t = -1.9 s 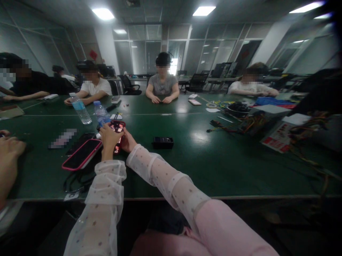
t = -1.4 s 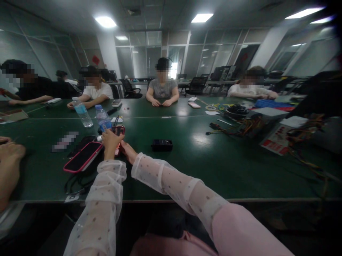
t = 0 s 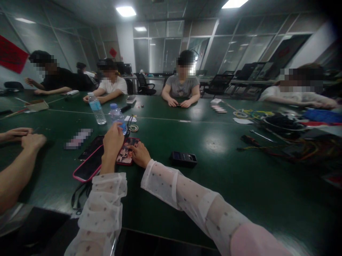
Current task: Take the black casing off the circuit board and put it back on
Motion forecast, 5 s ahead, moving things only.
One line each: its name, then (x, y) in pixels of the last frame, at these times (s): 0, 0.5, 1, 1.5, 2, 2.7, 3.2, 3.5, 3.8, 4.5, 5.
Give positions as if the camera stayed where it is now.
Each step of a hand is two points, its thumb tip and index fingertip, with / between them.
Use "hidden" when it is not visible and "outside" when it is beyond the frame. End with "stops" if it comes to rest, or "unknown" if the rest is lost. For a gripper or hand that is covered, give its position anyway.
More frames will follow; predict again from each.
black casing: (183, 159) (183, 159) (183, 159) (183, 159) (183, 159) (183, 159) (180, 151) (188, 144) (208, 137) (212, 141) (211, 142)
left hand: (120, 128)/(122, 125) (131, 130)/(134, 126) (124, 150)/(127, 145) (125, 151)/(128, 147) (127, 149)/(130, 145) (180, 163)/(178, 148) (175, 156)/(173, 143) stops
right hand: (132, 152)/(128, 147) (145, 163)/(138, 155) (187, 178)/(177, 169) (195, 174)/(186, 163) (195, 171)/(188, 161) (192, 164)/(191, 150) (189, 156)/(189, 145) (193, 150)/(197, 141) (209, 143)/(218, 137) (213, 145)/(225, 137) (212, 146)/(221, 139)

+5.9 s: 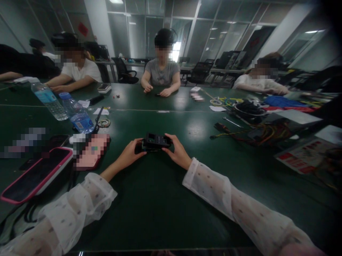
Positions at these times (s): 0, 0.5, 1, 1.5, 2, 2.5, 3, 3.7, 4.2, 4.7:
black casing: (158, 141) (151, 145) (152, 147) (153, 148) (153, 148) (154, 148) (153, 148) (153, 147) (153, 143) (152, 141)
right hand: (164, 148)/(165, 134) (160, 153)/(158, 138) (161, 154)/(159, 141) (159, 157)/(158, 141) (162, 154)/(159, 142) (162, 154)/(159, 142) (162, 154)/(159, 141) (162, 153)/(160, 141) (161, 146)/(161, 137) (111, 151)/(102, 145)

